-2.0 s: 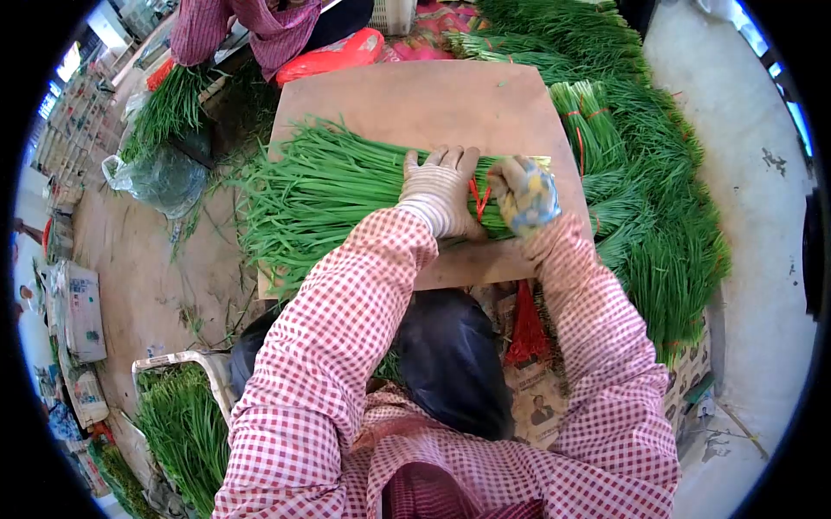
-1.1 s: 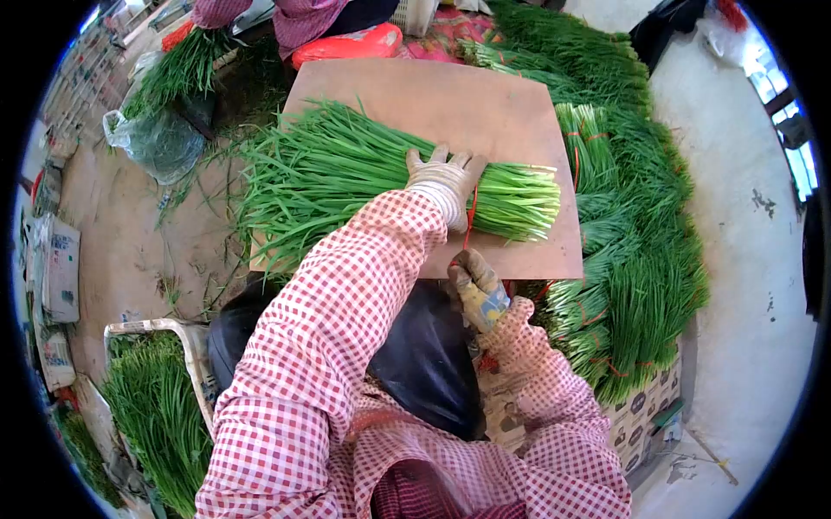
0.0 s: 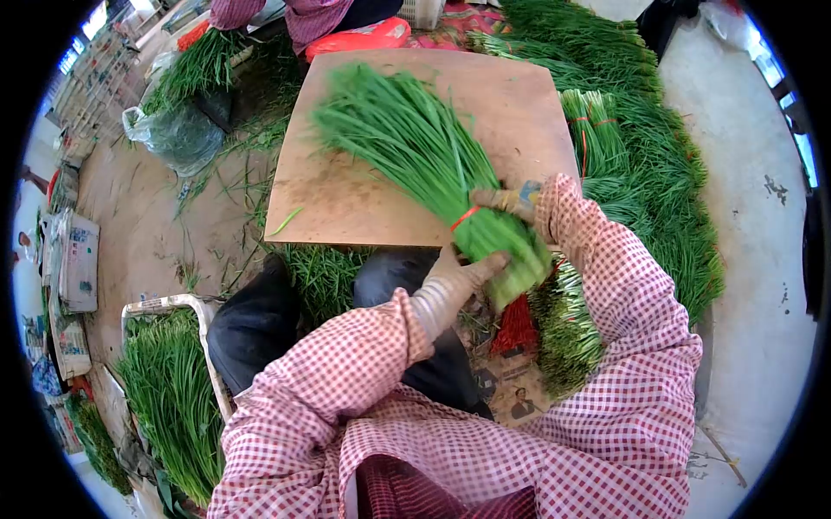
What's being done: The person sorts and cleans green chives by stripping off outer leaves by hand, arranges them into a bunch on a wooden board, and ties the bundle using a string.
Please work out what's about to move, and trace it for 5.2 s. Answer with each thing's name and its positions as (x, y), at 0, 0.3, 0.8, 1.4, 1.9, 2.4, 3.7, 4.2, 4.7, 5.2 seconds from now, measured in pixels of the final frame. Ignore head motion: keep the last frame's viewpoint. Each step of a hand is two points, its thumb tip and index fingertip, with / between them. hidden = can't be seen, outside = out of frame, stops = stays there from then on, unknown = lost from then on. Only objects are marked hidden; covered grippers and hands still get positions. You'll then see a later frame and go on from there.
tied bundle of green chives: (428, 169) (454, 176) (533, 34) (378, 177) (390, 173) (381, 161) (624, 366) (656, 299) stops
red tying string: (465, 217) (459, 230) (465, 167) (463, 186) (451, 214) (451, 176) (648, 399) (665, 350) stops
left hand: (502, 257)/(477, 240) (493, 283)/(450, 247) (482, 204)/(443, 124) (500, 334)/(513, 296) (450, 210)/(476, 149) (450, 192)/(457, 135) (463, 253)/(471, 217) (466, 235)/(477, 203) (524, 255)/(559, 223) (535, 251)/(568, 226)
right hand: (474, 192)/(483, 193) (468, 232)/(476, 213) (470, 177)/(471, 111) (470, 203)/(467, 145) (463, 248)/(464, 238) (439, 209)/(447, 196) (662, 422)/(669, 391) (599, 373)/(600, 376) (511, 376)/(514, 378) (505, 370)/(509, 372)

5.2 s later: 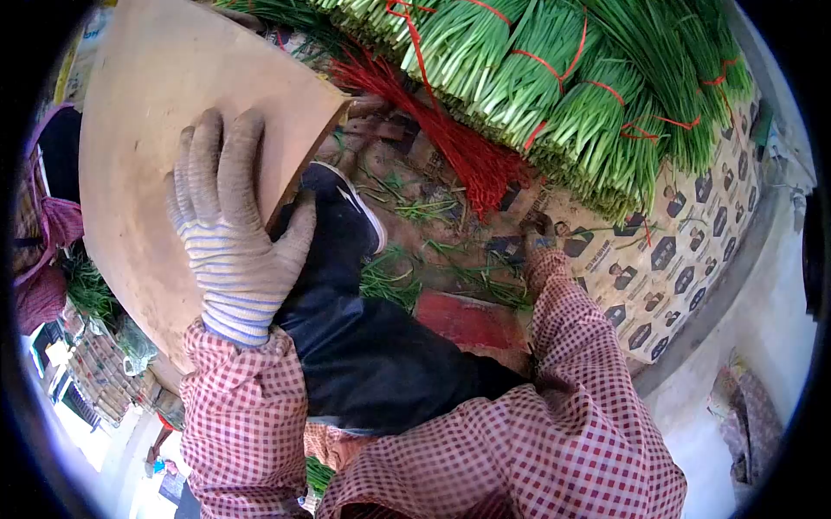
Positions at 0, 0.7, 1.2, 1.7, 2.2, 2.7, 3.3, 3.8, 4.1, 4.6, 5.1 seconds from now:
red tying string: hidden hidden (525, 274) (161, 254) (199, 239) (169, 333) hidden hidden hidden hidden hidden
left hand: (294, 197)/(258, 113) (280, 198)/(246, 115) (302, 200)/(249, 118) (182, 313)/(149, 294) (276, 441)/(262, 444) (325, 482)/(316, 484) (362, 491)/(355, 494) (375, 504)/(373, 506) (388, 490)/(392, 488) (387, 492)/(394, 484) (391, 497)/(390, 489)
right hand: (521, 218)/(528, 214) (509, 203)/(515, 198) (528, 284)/(528, 275) (91, 219)/(95, 212) (142, 200)/(119, 158) (164, 344)/(125, 318) (299, 477)/(292, 473) (365, 493)/(359, 505) (369, 497)/(360, 508) (386, 481)/(377, 493) (384, 482)/(378, 497)

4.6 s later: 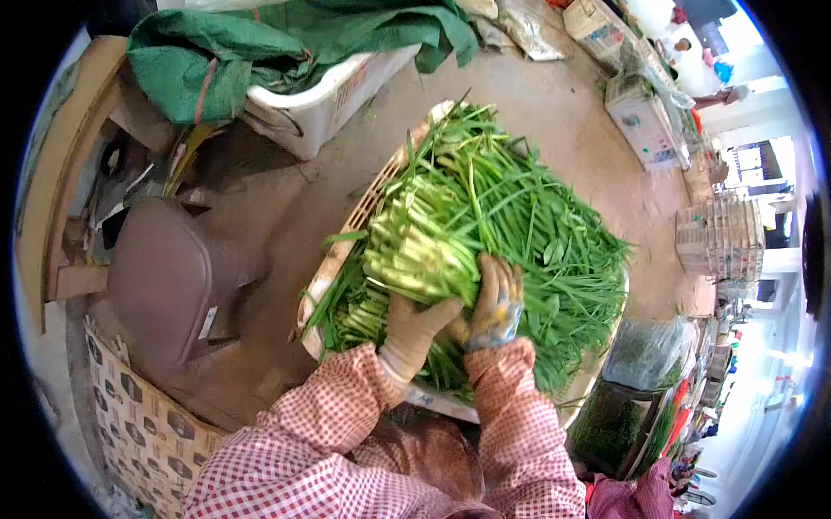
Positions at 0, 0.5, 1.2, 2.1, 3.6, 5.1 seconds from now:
loose bunch of green chives: (448, 275) (440, 307) (424, 314) (581, 431) outside outside
left hand: (455, 302)/(427, 257) (447, 327)/(441, 292) (440, 313)/(461, 307) (545, 438)/(575, 402) outside outside
right hand: (446, 303)/(485, 251) (448, 341)/(485, 289) (411, 371)/(428, 256) (563, 425)/(585, 410) outside outside

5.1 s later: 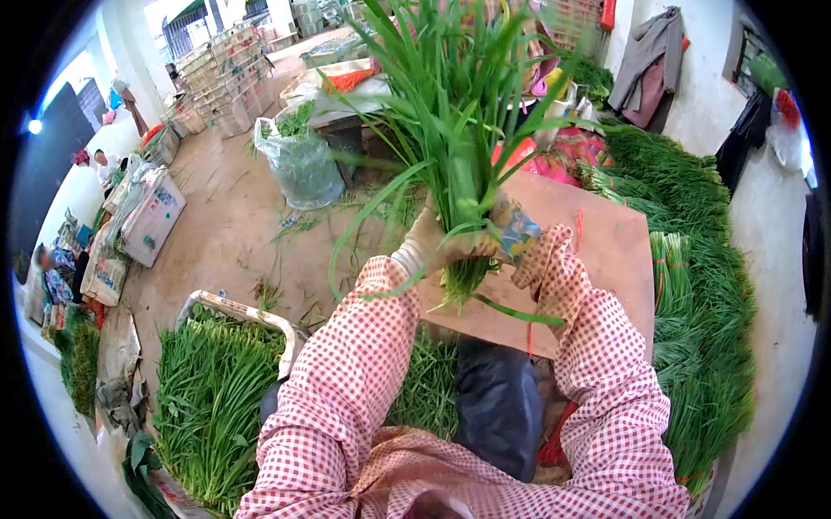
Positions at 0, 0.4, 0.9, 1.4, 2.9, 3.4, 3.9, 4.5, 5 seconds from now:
loose bunch of green chives: (461, 162) (396, 178) (356, 399) (286, 375) (337, 442) (339, 441) (308, 455) stops
left hand: (450, 200)/(475, 193) (415, 265)/(414, 239) (283, 337)/(328, 333) (287, 391)/(306, 370) (340, 481)/(347, 455) (346, 494)/(349, 462) outside/(329, 495) outside/(325, 494) outside/(322, 488)
right hand: (460, 192)/(453, 156) (401, 209)/(376, 173) (341, 385)/(327, 354) (363, 444)/(341, 428) (401, 463)/(398, 453) (428, 328)/(422, 331) (382, 304)/(390, 289) (350, 406)/(366, 413) (379, 334)/(375, 330)

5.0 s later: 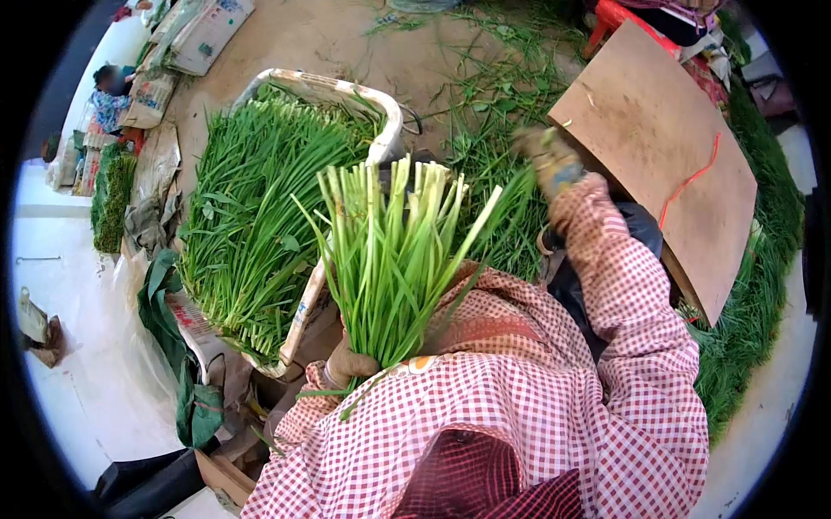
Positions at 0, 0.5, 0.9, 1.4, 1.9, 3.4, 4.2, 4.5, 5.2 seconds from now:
loose bunch of green chives: (387, 272) (244, 164) (444, 263) (480, 263) (452, 254) (456, 255) (472, 252) stops
left hand: (371, 373)/(395, 321) (271, 329)/(272, 215) (426, 362)/(427, 295) (458, 361)/(474, 297) (452, 347)/(442, 287) (455, 343)/(436, 280) (461, 336)/(439, 272) (464, 338)/(441, 274) (461, 311)/(464, 273)
right hand: (527, 136)/(517, 133) (487, 36)/(448, 22) (523, 199)/(478, 189) (542, 206)/(521, 200) (572, 233)/(570, 203) (594, 120)/(588, 103) (538, 158)/(540, 161) (500, 223)/(506, 207) (445, 184)/(442, 184)

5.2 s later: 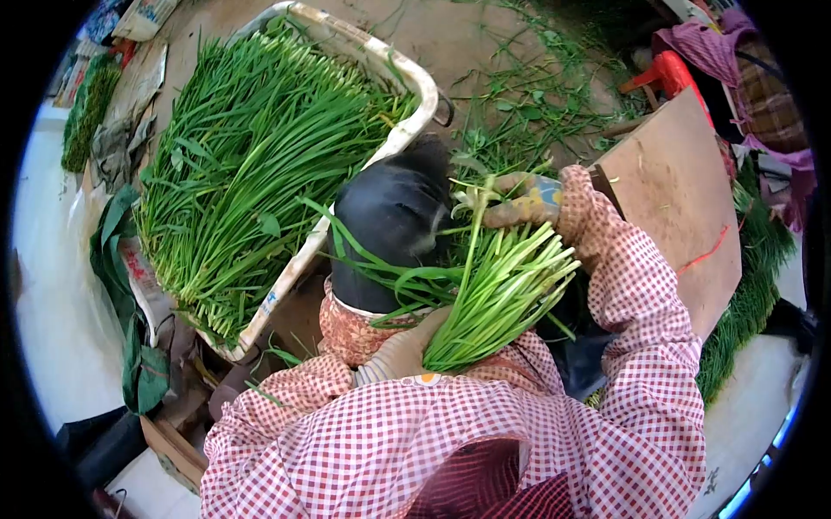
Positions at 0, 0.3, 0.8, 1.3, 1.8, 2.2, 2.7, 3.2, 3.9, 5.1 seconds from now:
loose bunch of green chives: (493, 296) (498, 296) (498, 343) (493, 327) (487, 332) (483, 336) (477, 340) (475, 333) (478, 323) (439, 305)
left hand: (465, 358)/(473, 314) (459, 372)/(457, 313) (462, 379)/(473, 325) (434, 401)/(442, 327) unknown
right hand: (483, 217)/(471, 207) (561, 120)/(558, 112) (443, 325)/(457, 287) (575, 150)/(573, 139) (563, 194)/(540, 182) (539, 219)/(532, 226) (708, 133)/(695, 117) (503, 252)/(488, 243) (518, 176)/(505, 190) (533, 294)/(507, 262)

